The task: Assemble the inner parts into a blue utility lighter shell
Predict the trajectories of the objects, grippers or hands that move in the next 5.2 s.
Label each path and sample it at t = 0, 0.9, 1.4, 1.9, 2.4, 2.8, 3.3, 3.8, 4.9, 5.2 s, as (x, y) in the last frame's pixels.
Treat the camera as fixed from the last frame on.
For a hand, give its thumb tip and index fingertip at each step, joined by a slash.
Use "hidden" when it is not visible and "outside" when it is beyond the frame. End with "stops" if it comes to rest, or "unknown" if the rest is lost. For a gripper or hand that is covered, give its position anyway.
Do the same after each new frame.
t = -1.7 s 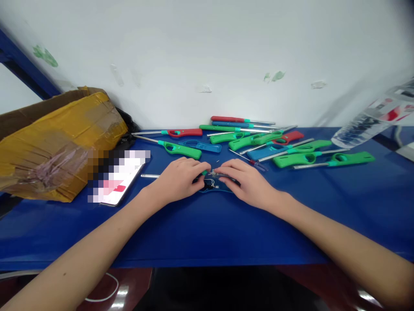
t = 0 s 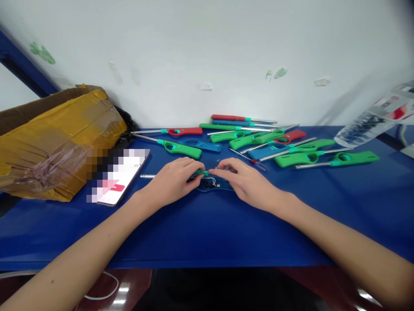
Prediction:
left hand: (202, 176)/(205, 172) (202, 177)/(204, 176) (202, 175)/(205, 175) (202, 176)/(209, 166) (198, 177)/(207, 173) (201, 176)/(208, 170) (200, 174)/(208, 170) (202, 177)/(213, 165) (205, 179)/(208, 176) (205, 180)/(208, 178)

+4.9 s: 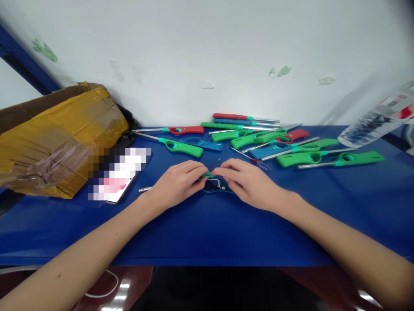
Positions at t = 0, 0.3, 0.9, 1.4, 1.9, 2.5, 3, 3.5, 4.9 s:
partly assembled blue utility lighter: (215, 182) (215, 185) (216, 186) (216, 183) (217, 185) (217, 184) (217, 183) (218, 183) (215, 170)
left hand: (206, 178)/(209, 175) (206, 179)/(209, 177) (207, 178)/(208, 176) (207, 176)/(209, 173) (206, 178)/(209, 175) (207, 176)/(209, 173) (209, 178)/(210, 174) (210, 183)/(212, 175) (210, 179)/(214, 166)
right hand: (229, 179)/(211, 174) (230, 179)/(211, 177) (227, 178)/(210, 174) (227, 177)/(213, 168) (229, 177)/(210, 176) (229, 176)/(212, 170) (227, 178)/(213, 173) (229, 179)/(218, 169) (226, 170)/(218, 167)

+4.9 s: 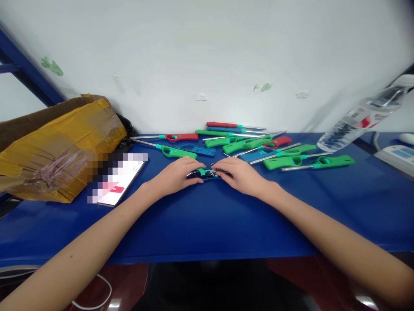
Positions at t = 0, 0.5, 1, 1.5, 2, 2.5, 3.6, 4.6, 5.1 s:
left hand: (203, 182)/(207, 170) (201, 174)/(203, 170) (181, 177)/(184, 176) (184, 174)/(189, 172) (185, 174)/(191, 171) (185, 173)/(193, 172) (186, 173)/(193, 172) (188, 171)/(195, 169) (183, 174)/(190, 166)

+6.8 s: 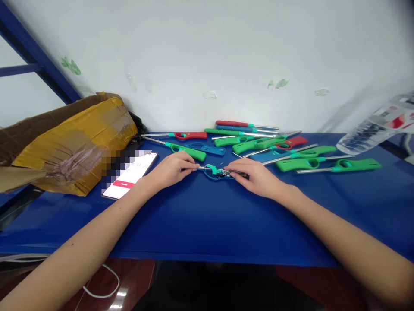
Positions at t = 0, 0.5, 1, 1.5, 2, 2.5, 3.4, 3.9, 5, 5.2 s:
left hand: (196, 168)/(201, 168) (196, 169)/(199, 172) (207, 173)/(212, 171) (212, 175)/(215, 170) (212, 175)/(213, 171) (213, 178)/(213, 172) (213, 175)/(215, 176) (213, 178)/(214, 175) (212, 176)/(214, 176) (210, 176)/(214, 176)

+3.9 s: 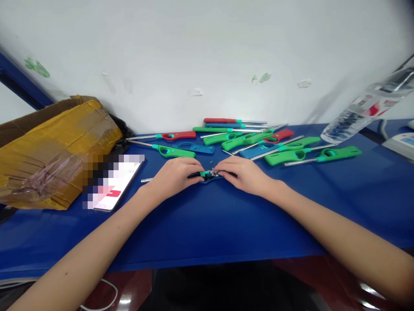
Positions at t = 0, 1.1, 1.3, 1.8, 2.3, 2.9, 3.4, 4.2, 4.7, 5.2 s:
left hand: (203, 178)/(204, 175) (201, 177)/(204, 176) (200, 176)/(204, 176) (201, 176)/(206, 176) (201, 176)/(203, 172) (198, 173)/(198, 174) (199, 171)/(197, 174) (200, 171)/(199, 173) (198, 171)/(199, 174) (196, 171)/(198, 173)
right hand: (222, 172)/(214, 173) (221, 172)/(212, 174) (221, 172)/(213, 174) (221, 173)/(213, 174) (221, 173)/(213, 174) (221, 173)/(213, 174) (221, 174)/(213, 174) (221, 173)/(212, 174) (222, 173)/(212, 172) (206, 177)/(200, 172)

